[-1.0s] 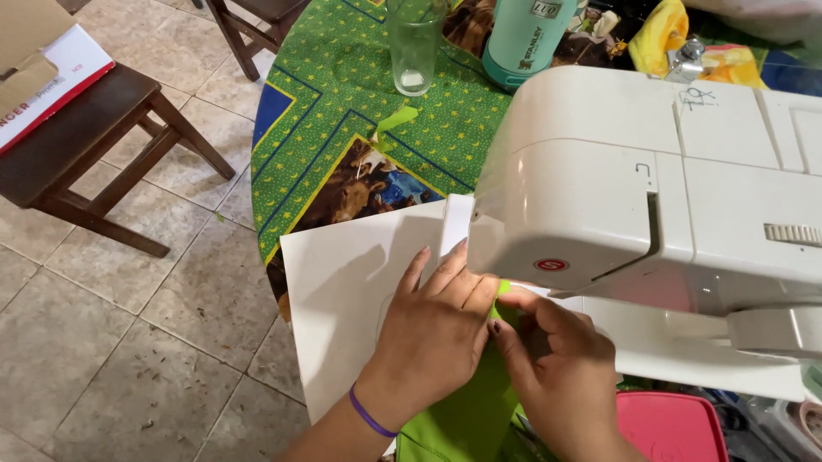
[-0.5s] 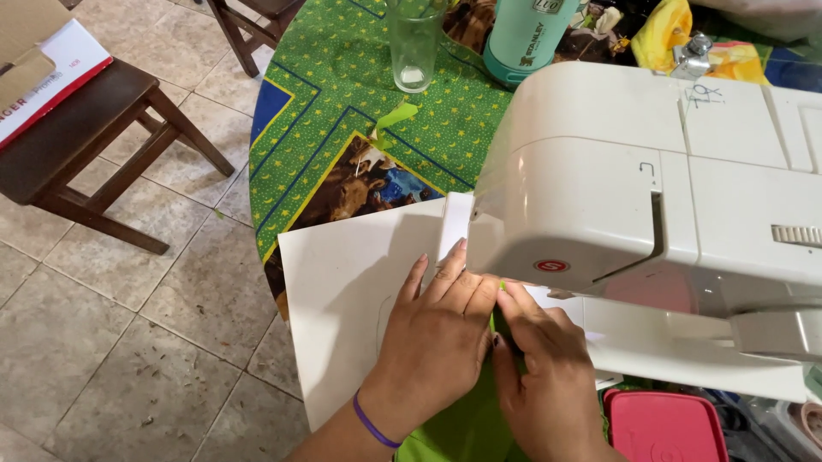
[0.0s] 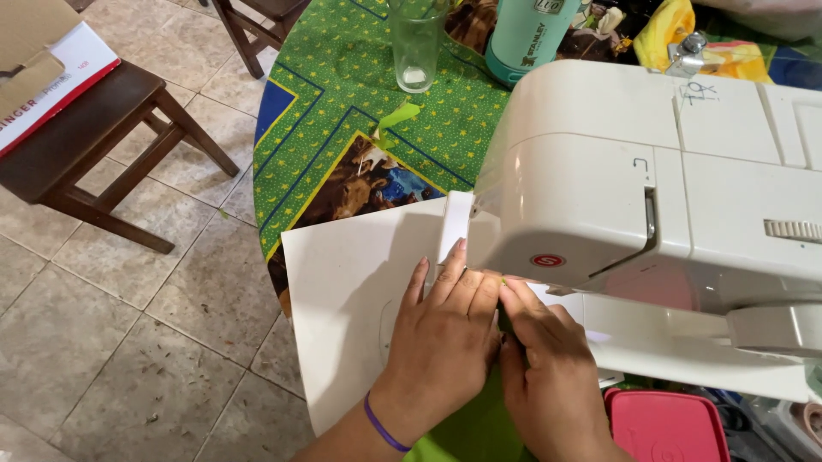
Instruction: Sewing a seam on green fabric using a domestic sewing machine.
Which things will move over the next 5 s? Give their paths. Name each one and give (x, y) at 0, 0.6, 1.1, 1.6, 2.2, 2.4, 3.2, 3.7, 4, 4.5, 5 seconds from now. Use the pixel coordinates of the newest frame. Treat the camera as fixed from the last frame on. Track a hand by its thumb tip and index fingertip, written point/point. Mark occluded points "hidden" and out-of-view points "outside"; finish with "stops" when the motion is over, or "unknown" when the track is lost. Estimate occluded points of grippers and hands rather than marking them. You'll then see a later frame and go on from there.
lime green fabric piece: (475, 426) (484, 426) (492, 414) (494, 406) (491, 395) (489, 389) (482, 374) (480, 368) (480, 365) (478, 364) (483, 371)
left hand: (491, 319)/(495, 281) (493, 314)/(498, 282) (501, 317)/(500, 282) (501, 325)/(503, 283) (495, 311)/(492, 284) (491, 308)/(481, 284) (483, 302)/(469, 282) (481, 295)/(463, 277) (480, 289)/(464, 266) (478, 285)/(461, 258) (491, 309)/(475, 299)
right hand: (520, 340)/(502, 286) (526, 340)/(505, 286) (528, 342)/(508, 283) (529, 339)/(514, 285) (529, 336)/(517, 289) (527, 335)/(516, 297) (525, 341)/(516, 329) (523, 342)/(514, 333) stops

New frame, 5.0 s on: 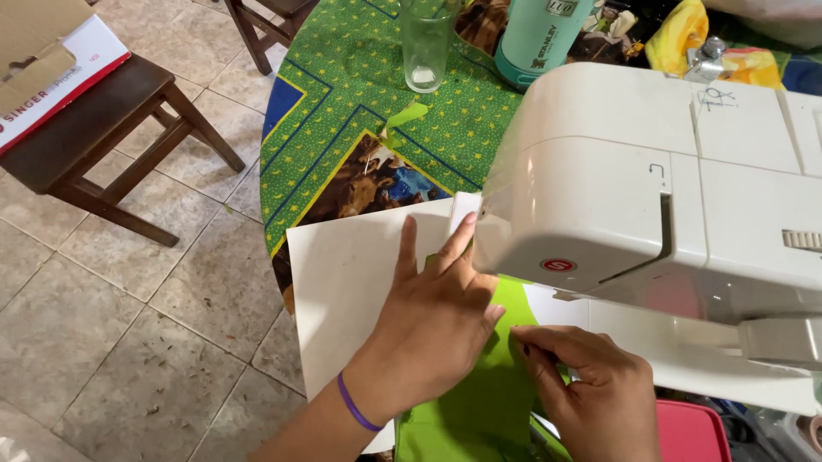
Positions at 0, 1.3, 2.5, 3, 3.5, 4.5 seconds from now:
lime green fabric piece: (488, 375) (477, 363) (479, 362) (484, 364) (483, 362) (474, 355)
left hand: (498, 313)/(481, 302) (483, 306)/(470, 290) (492, 308)/(467, 299) (493, 317)/(482, 293) (491, 310)/(476, 295) (486, 299)/(468, 296)
right hand: (525, 349)/(517, 339) (520, 354)/(506, 346) (512, 345)/(503, 343) (515, 342)/(503, 341) (512, 336)/(504, 336) (499, 334)/(498, 339)

